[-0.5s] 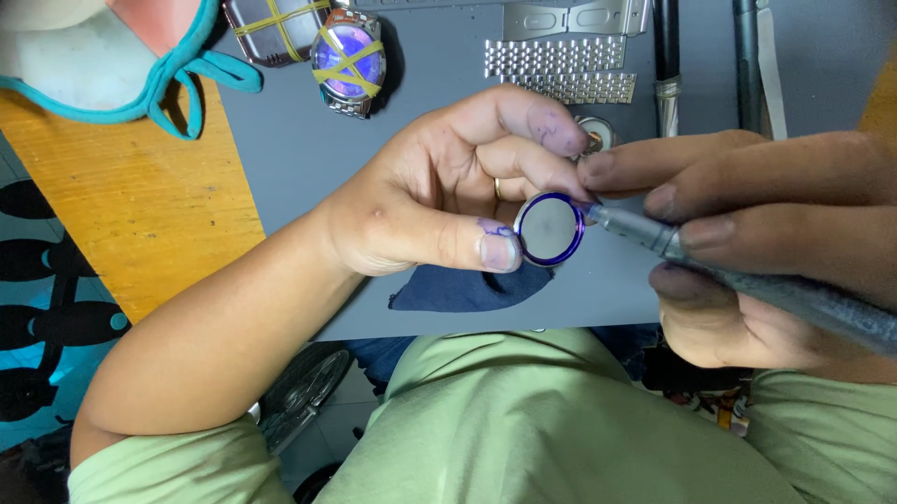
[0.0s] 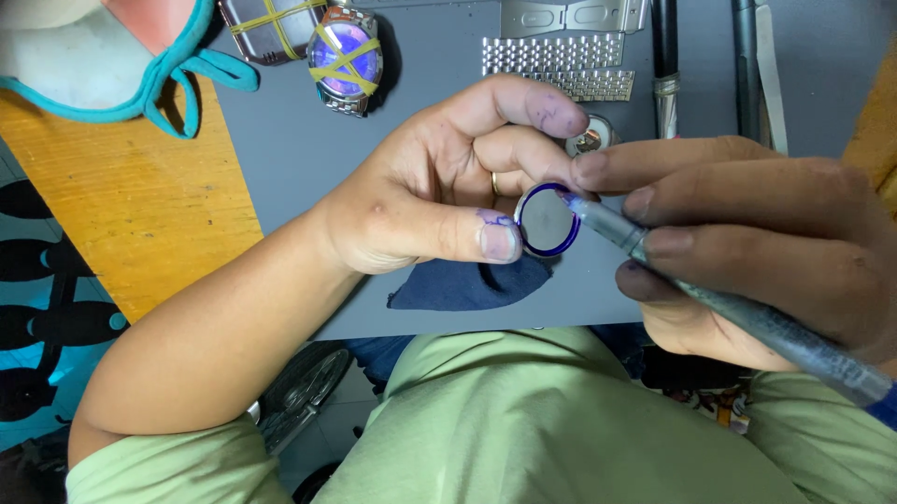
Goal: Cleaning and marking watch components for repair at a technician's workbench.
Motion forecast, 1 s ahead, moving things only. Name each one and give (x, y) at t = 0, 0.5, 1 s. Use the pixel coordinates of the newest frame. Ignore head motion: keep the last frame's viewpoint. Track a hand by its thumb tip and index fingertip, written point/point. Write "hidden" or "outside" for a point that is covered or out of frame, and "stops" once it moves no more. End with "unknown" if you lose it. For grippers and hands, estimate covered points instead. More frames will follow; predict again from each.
silver and blue marker pen: (743, 311) (716, 322) (734, 319)
right hand: (615, 283)/(674, 256) (609, 322)/(625, 285) (590, 283)/(639, 264)

